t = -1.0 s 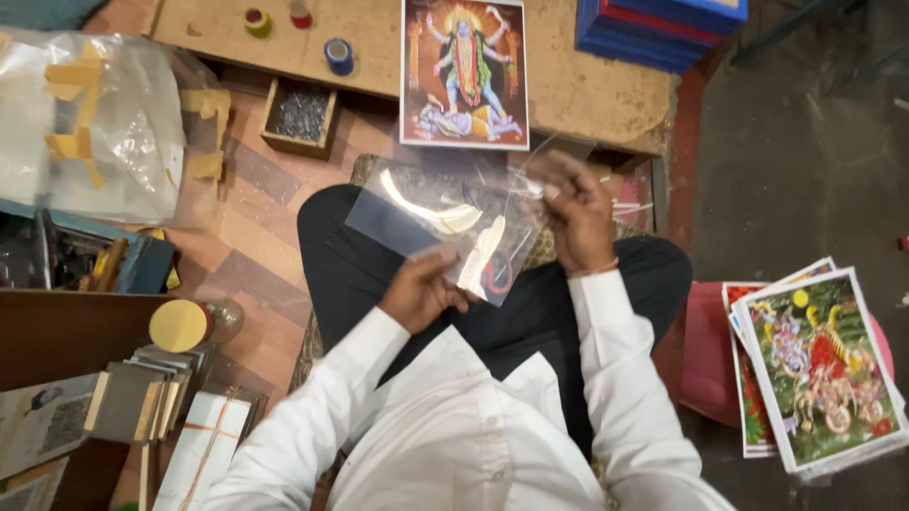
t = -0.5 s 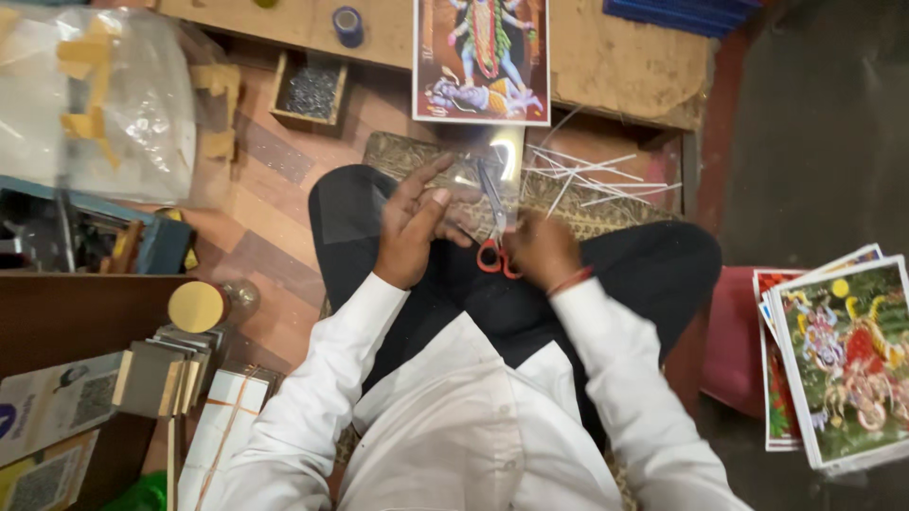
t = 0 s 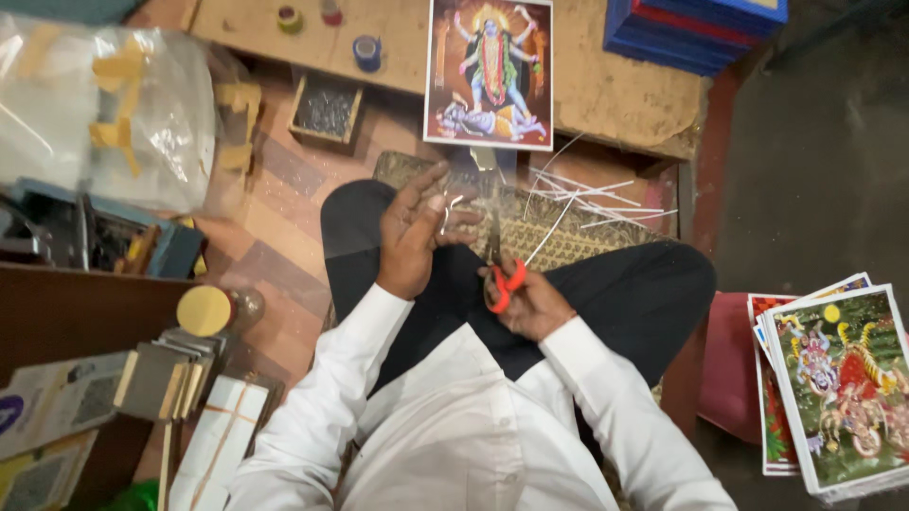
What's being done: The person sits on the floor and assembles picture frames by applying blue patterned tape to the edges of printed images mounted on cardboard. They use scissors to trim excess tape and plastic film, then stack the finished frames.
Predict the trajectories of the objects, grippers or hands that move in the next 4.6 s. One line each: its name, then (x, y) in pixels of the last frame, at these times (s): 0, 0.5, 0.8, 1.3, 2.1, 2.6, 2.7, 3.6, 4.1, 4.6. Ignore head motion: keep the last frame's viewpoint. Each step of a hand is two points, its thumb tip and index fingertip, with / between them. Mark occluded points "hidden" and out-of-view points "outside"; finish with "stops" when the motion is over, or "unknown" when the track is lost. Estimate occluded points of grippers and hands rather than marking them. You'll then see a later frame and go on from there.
clear plastic film sheet: (423, 196) (416, 200) (423, 207) (429, 207) (429, 199) (433, 196) (436, 195) (432, 184) (440, 187) (444, 182)
red-handled scissors: (497, 258) (511, 292) (514, 283) (520, 281) (522, 277) (528, 272) (530, 268) (528, 265) (536, 254) (539, 251)
left hand: (436, 197)/(442, 163) (436, 192)/(439, 160) (442, 196)/(444, 164) (448, 199)/(449, 166) (445, 196)/(449, 165) (454, 198)/(460, 168) (457, 200)/(463, 169) (456, 197)/(463, 168) (462, 202)/(470, 174) (466, 204)/(476, 175)
right hand: (508, 261)/(487, 270) (504, 335)/(497, 292) (502, 326)/(498, 286) (505, 321)/(502, 283) (497, 325)/(502, 285) (505, 318)/(503, 280) (507, 311)/(505, 275) (503, 302)/(502, 269) (506, 287)/(507, 256) (513, 281)/(511, 251)

